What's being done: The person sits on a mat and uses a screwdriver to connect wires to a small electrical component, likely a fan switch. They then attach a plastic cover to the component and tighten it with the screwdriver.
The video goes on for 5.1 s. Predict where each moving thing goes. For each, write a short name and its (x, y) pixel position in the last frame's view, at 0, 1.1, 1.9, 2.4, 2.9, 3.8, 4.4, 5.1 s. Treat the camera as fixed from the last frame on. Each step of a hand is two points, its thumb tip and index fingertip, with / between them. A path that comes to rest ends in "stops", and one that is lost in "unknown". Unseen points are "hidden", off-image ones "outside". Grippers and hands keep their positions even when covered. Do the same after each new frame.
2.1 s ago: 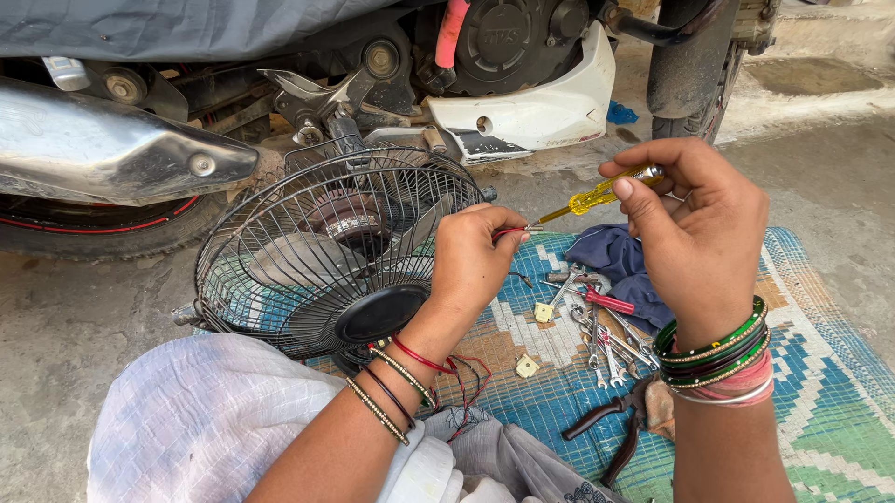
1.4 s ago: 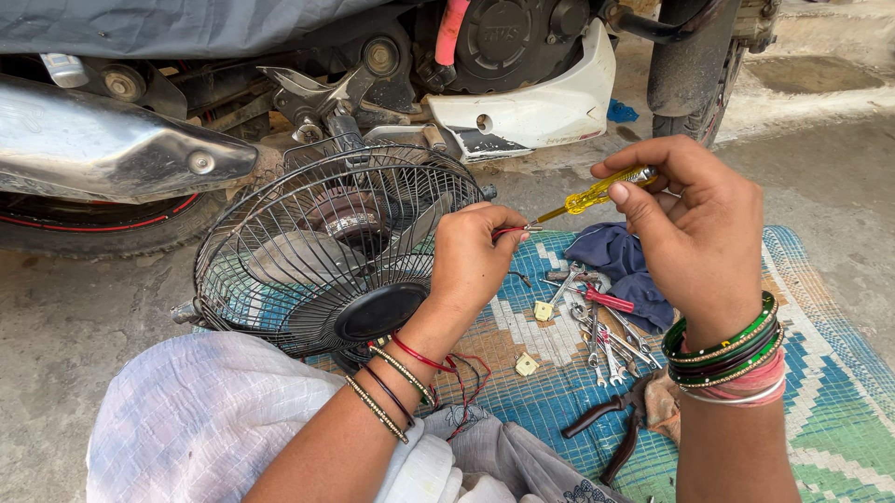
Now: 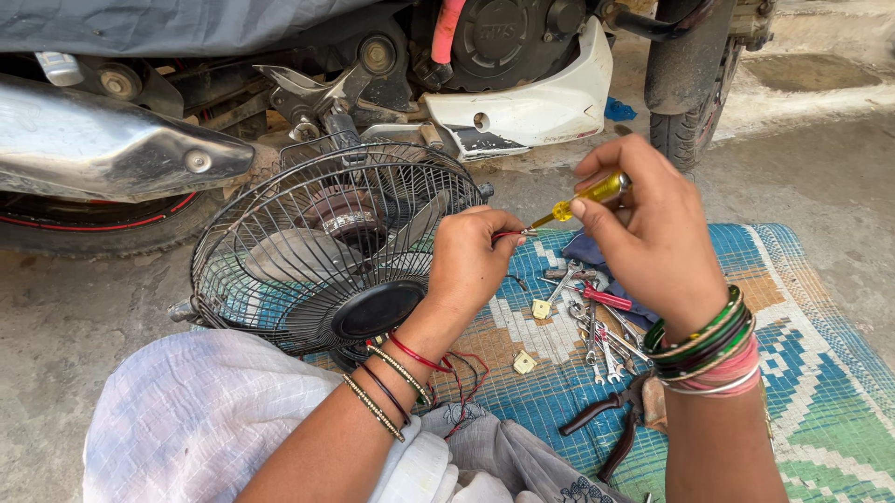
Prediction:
right hand: (579, 199)/(589, 171) (570, 212)/(591, 177) (589, 179)/(607, 169) (591, 193)/(612, 169) (603, 196)/(618, 174) (601, 206)/(604, 182) stops

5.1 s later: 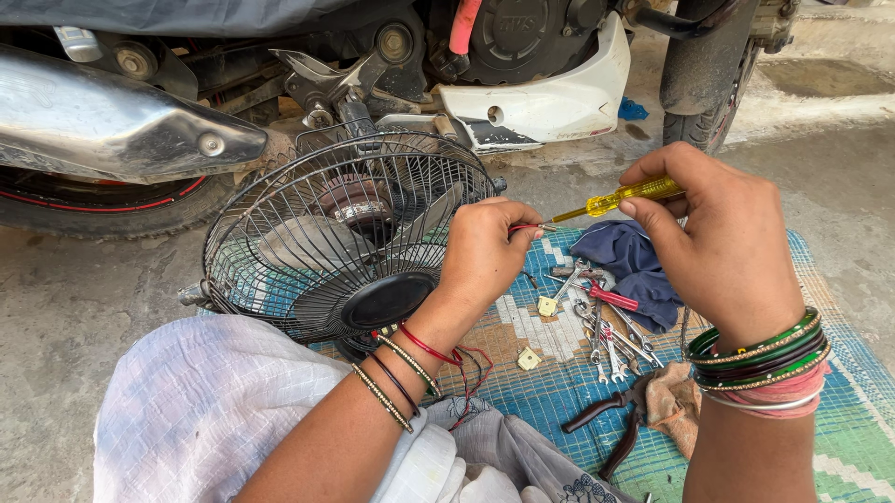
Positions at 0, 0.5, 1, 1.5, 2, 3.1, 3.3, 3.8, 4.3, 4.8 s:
yellow-handled screwdriver: (611, 201) (602, 207) (603, 209) (613, 204) (609, 203) (598, 203) (596, 202) (590, 203) (609, 195) (624, 204)
left hand: (538, 231)/(539, 220) (534, 232)/(534, 223) (535, 233)/(535, 223) (535, 224)/(534, 213) (535, 225)/(531, 214) (525, 226)/(523, 219) (525, 225)/(520, 217) (520, 225)/(517, 218) (522, 215)/(518, 206) (523, 229)/(527, 220)
right hand: (625, 200)/(634, 174) (614, 202)/(621, 187) (613, 173)/(631, 196) (616, 191)/(640, 196) (607, 197)/(640, 185) (601, 178)/(633, 200) (605, 171)/(633, 197) (608, 166)/(634, 190) (622, 176)/(653, 190) (635, 202)/(645, 184)

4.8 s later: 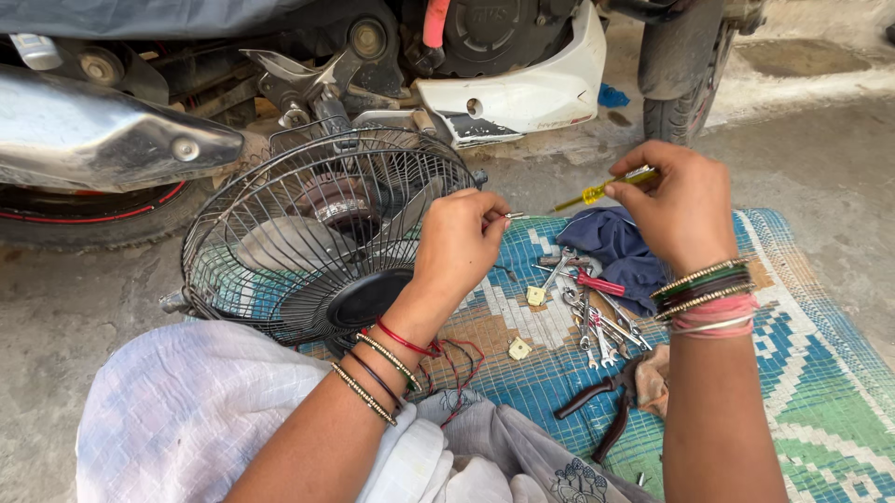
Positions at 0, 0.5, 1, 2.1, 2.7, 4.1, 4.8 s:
yellow-handled screwdriver: (601, 191) (567, 240) (594, 185) (574, 191) (564, 196) (573, 204) (544, 320)
left hand: (502, 221)/(506, 212) (516, 227)/(519, 213) (507, 214)/(510, 206) (501, 218)/(505, 203) (499, 215)/(500, 204) (491, 209)/(486, 192) (498, 208)/(494, 189)
right hand: (611, 189)/(621, 171) (572, 235)/(576, 222) (621, 176)/(625, 156) (593, 185)/(598, 162) (580, 204)/(584, 176) (592, 181)/(596, 190) (508, 288)/(512, 269)

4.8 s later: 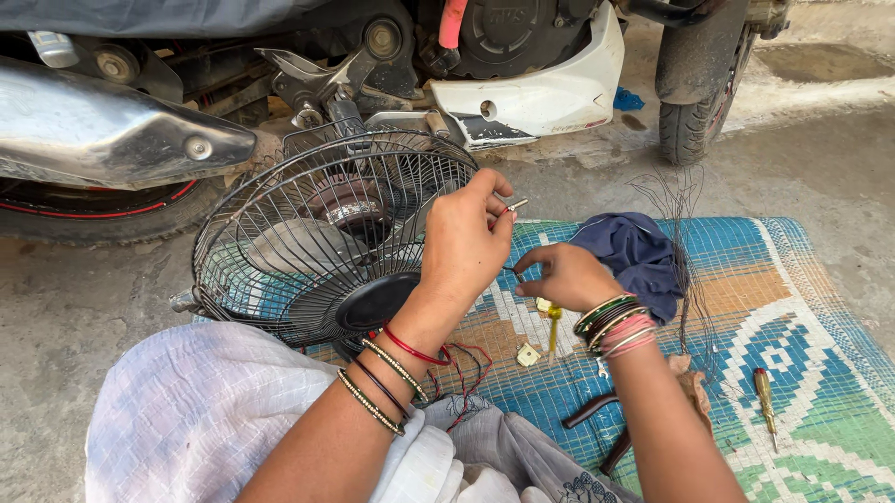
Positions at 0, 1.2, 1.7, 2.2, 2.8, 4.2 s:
yellow-handled screwdriver: (554, 327) (598, 207) (600, 204) (598, 207) (582, 212) (584, 217)
left hand: (512, 214)/(508, 195) (520, 246)/(517, 236) (522, 247)/(519, 239) (524, 247)/(519, 238) (516, 247)/(515, 240) (508, 236)/(505, 235)
right hand: (518, 293)/(522, 275) (613, 195)/(620, 184) (615, 193)/(618, 180) (609, 195)/(615, 182) (599, 220)/(587, 193) (592, 205)/(603, 208)

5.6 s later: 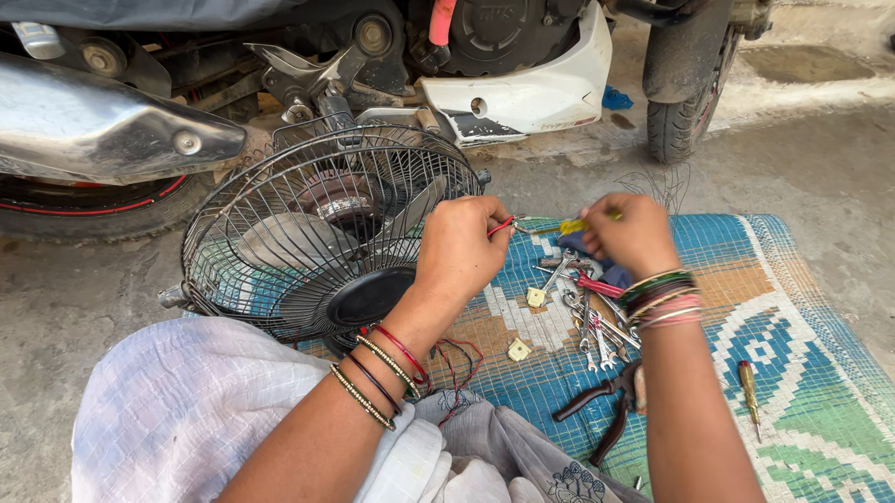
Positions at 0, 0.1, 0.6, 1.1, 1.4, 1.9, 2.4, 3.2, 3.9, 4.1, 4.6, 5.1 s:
yellow-handled screwdriver: (571, 225) (558, 245) (544, 309) (555, 322) stops
red and black twisted wire with metal pins: (454, 352) (454, 351) (455, 349) (456, 347) (458, 347) (458, 347) (458, 347) (447, 335) (463, 314) (467, 308) (462, 312) (471, 314)
cream plastic plug cover half: (517, 349) (517, 349) (517, 349) (517, 349) (523, 340) (518, 339) (518, 341) (521, 282) (519, 197) stops
left hand: (508, 230)/(505, 224) (510, 231)/(507, 225) (521, 235)/(512, 229) (523, 237)/(515, 227) (522, 241)/(517, 232) (525, 244)/(519, 236) (526, 245)/(520, 237) (518, 250)/(519, 233) (511, 217)/(517, 220) (511, 214)/(518, 219) (516, 217)/(525, 220) (514, 221)/(522, 211)
right hand: (585, 214)/(587, 222) (570, 234)/(570, 244) (557, 324)/(557, 312) (569, 337)/(570, 332) (515, 350)/(529, 333) (513, 351)/(520, 324) (522, 352)/(529, 328) (524, 293)/(533, 271) (507, 234)/(531, 201) (509, 239)/(529, 198) (548, 214)/(545, 204) (566, 208)/(565, 194)

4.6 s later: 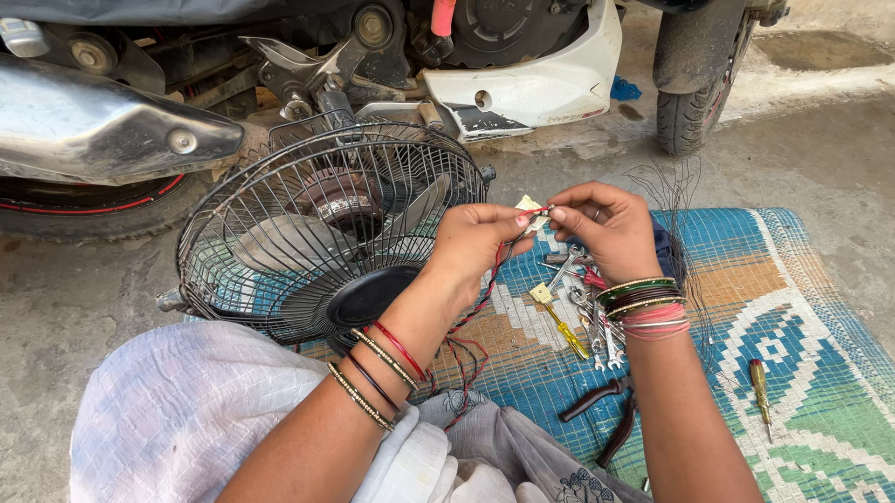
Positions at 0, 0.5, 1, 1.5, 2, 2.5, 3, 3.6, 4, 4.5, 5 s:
cream plastic plug cover half: (531, 211) (538, 210) (556, 231) (563, 224) (558, 215) (552, 205) (554, 210) (555, 213) (556, 209) (550, 212) (544, 210)
left hand: (524, 217)/(533, 220) (522, 221)/(531, 210) (529, 225)/(550, 219) (525, 192)/(548, 211) (534, 207)/(548, 203) (532, 207)/(543, 193) (538, 212)/(547, 197) (555, 245)/(555, 197) (549, 241)/(556, 195) (542, 230)/(547, 197) (534, 221)/(539, 203)
right hand: (557, 214)/(554, 203) (576, 208)/(575, 193) (586, 197)/(595, 183) (576, 200)/(588, 186) (578, 208)/(588, 194) (581, 211)/(589, 196) (590, 212)/(602, 190) (589, 207)/(598, 200) (596, 200)/(605, 195) (584, 208)/(584, 202) (578, 205)/(579, 200)

